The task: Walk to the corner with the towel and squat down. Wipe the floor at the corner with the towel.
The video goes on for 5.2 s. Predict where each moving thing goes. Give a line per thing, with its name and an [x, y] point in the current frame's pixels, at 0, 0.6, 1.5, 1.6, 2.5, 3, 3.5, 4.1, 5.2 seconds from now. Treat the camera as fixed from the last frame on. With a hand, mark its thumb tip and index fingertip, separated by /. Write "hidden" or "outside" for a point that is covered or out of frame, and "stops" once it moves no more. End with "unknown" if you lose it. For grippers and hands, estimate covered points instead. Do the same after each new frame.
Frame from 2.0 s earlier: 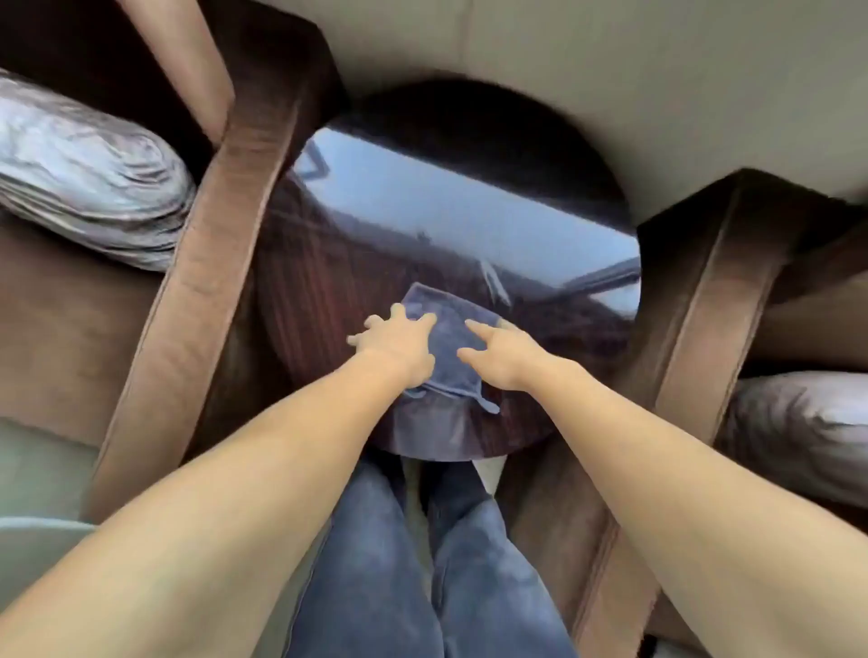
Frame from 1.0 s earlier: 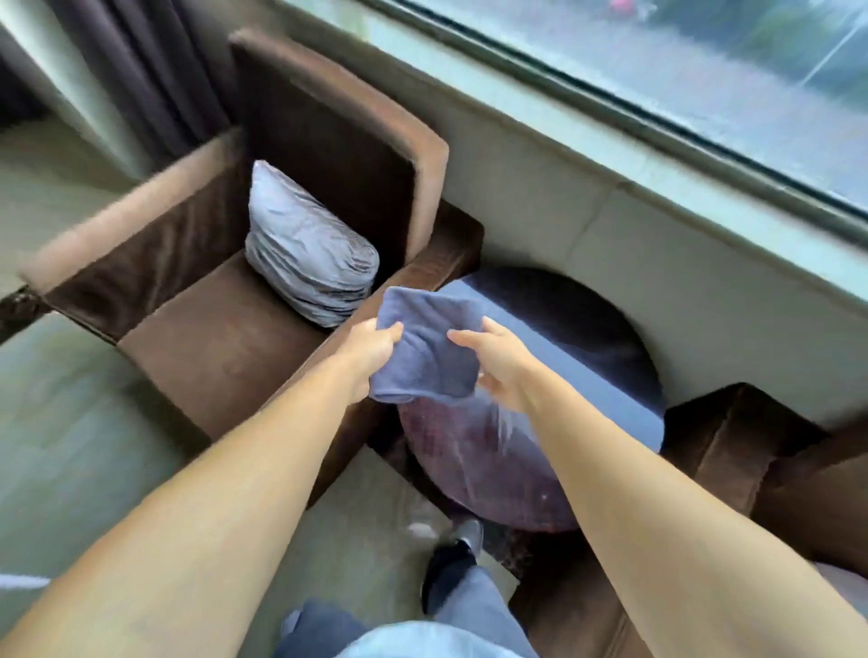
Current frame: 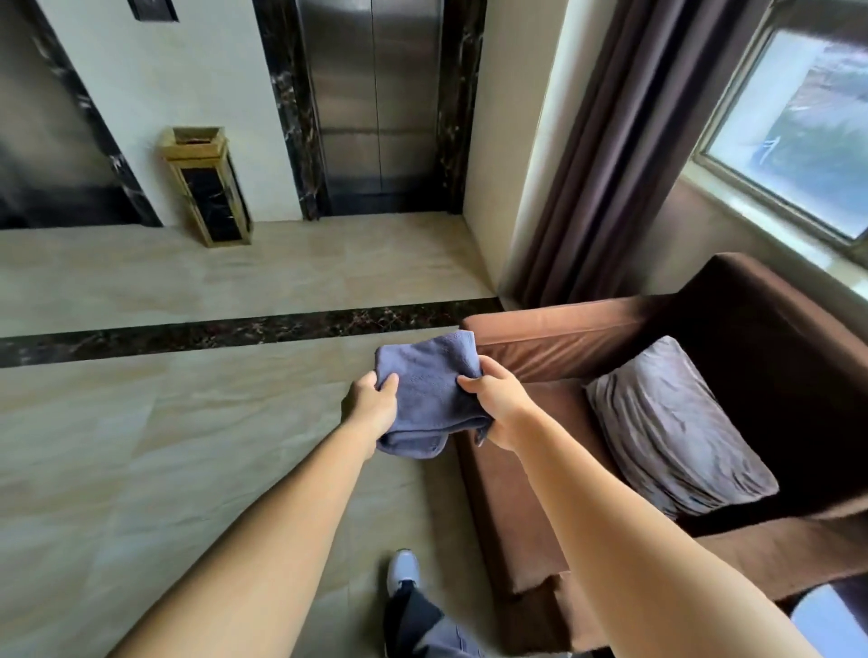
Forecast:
folded blue-grey towel: [430, 391] [423, 247] [475, 185] [479, 183] [478, 268] [477, 289] [472, 269] stops
left hand: [393, 373]/[395, 384] [402, 233]/[402, 245] [467, 173]/[465, 183] [472, 173]/[468, 182] [470, 264]/[472, 268] [470, 282]/[467, 288] [459, 270]/[454, 264] [459, 271]/[455, 265] [450, 254]/[443, 250]
right hand: [458, 381]/[452, 367] [444, 241]/[440, 238] [488, 187]/[485, 184] [491, 186]/[489, 183] [487, 267]/[488, 267] [471, 292]/[477, 289] [464, 270]/[466, 266] [463, 273]/[466, 269] [459, 276]/[464, 272]

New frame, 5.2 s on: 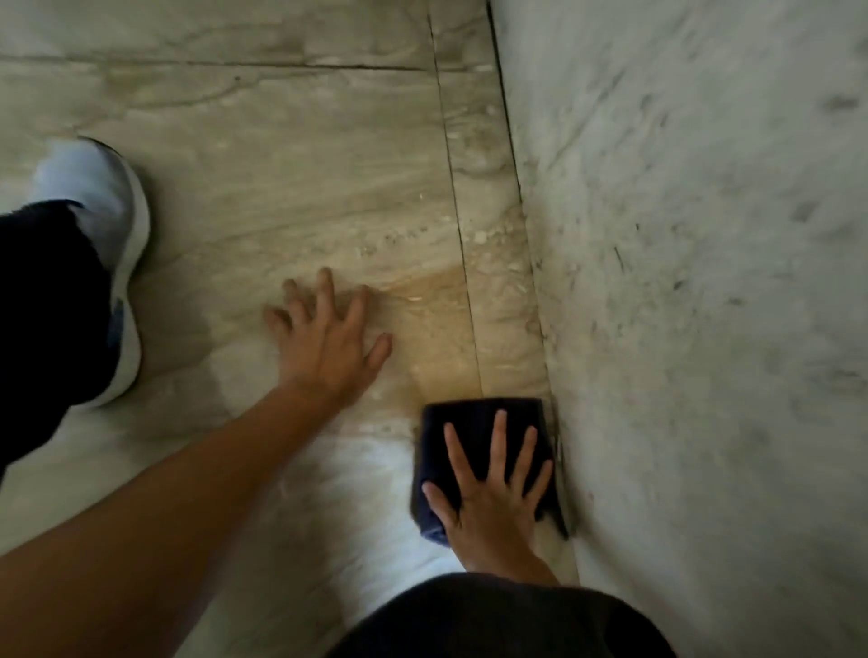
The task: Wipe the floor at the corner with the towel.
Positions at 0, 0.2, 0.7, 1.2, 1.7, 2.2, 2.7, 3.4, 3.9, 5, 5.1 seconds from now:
folded blue-grey towel: [487, 469] [471, 367] [453, 191] [442, 306] [437, 116] [432, 216] [439, 75] [433, 270] [414, 52] outside outside
left hand: [389, 330]/[360, 280] [387, 268]/[358, 210] [364, 237]/[335, 188] [362, 229]/[332, 185] [360, 126]/[331, 85] [345, 112]/[317, 72] [350, 120]/[319, 79] [346, 116]/[317, 76] [346, 110]/[319, 61] outside outside
right hand: [424, 489]/[452, 430] [412, 377]/[437, 333] [403, 199]/[419, 156] [389, 318]/[414, 270] [390, 121]/[409, 81] [389, 224]/[414, 189] [395, 73]/[417, 45] [388, 267]/[413, 234] [370, 60]/[385, 23] outside outside

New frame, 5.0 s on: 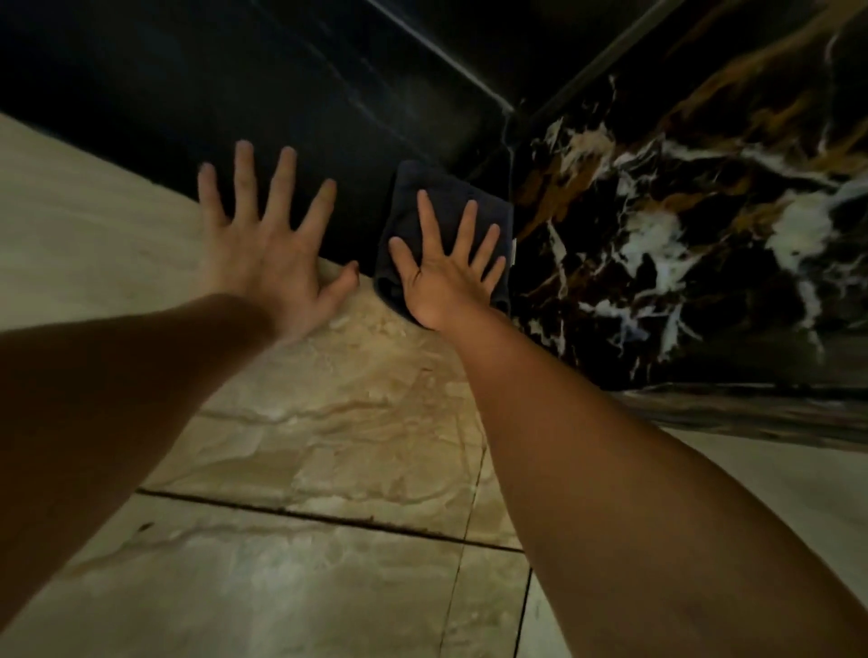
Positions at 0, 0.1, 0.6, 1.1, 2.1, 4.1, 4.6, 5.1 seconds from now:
folded blue-grey towel: [446, 244] [445, 245] [454, 229] [421, 493] [484, 567] outside outside hidden
left hand: [358, 261]/[320, 178] [360, 262]/[321, 179] [360, 261]/[324, 179] [354, 261]/[323, 184] outside/[362, 570] outside unknown
right hand: [394, 237]/[424, 196] [394, 243]/[425, 200] [412, 209]/[441, 170] [361, 493]/[406, 431] [439, 577]/[471, 519] outside unknown

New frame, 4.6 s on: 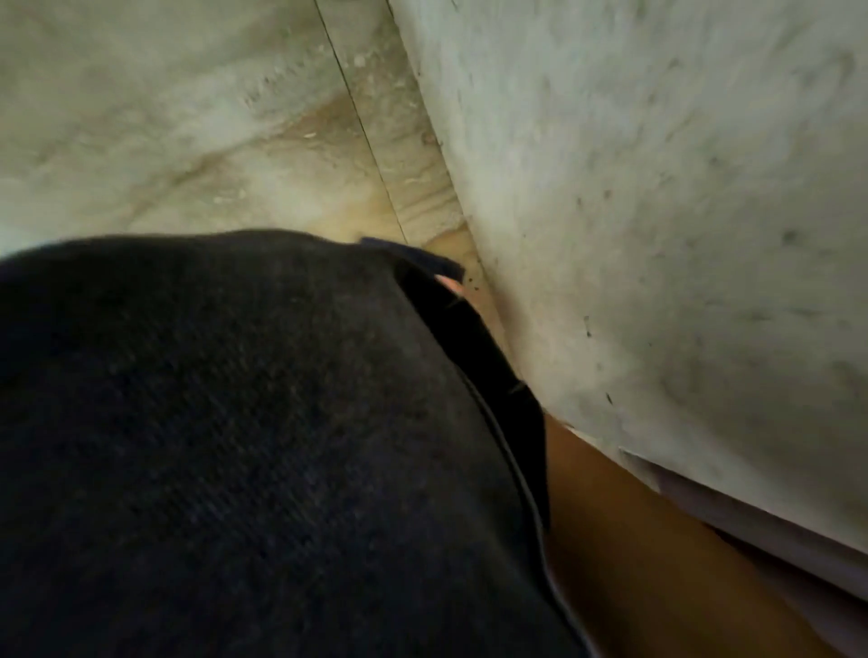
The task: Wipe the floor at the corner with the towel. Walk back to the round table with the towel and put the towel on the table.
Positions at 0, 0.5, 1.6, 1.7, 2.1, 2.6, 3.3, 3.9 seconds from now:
folded blue-grey towel: [384, 235] [311, 236] hidden hidden hidden hidden hidden hidden

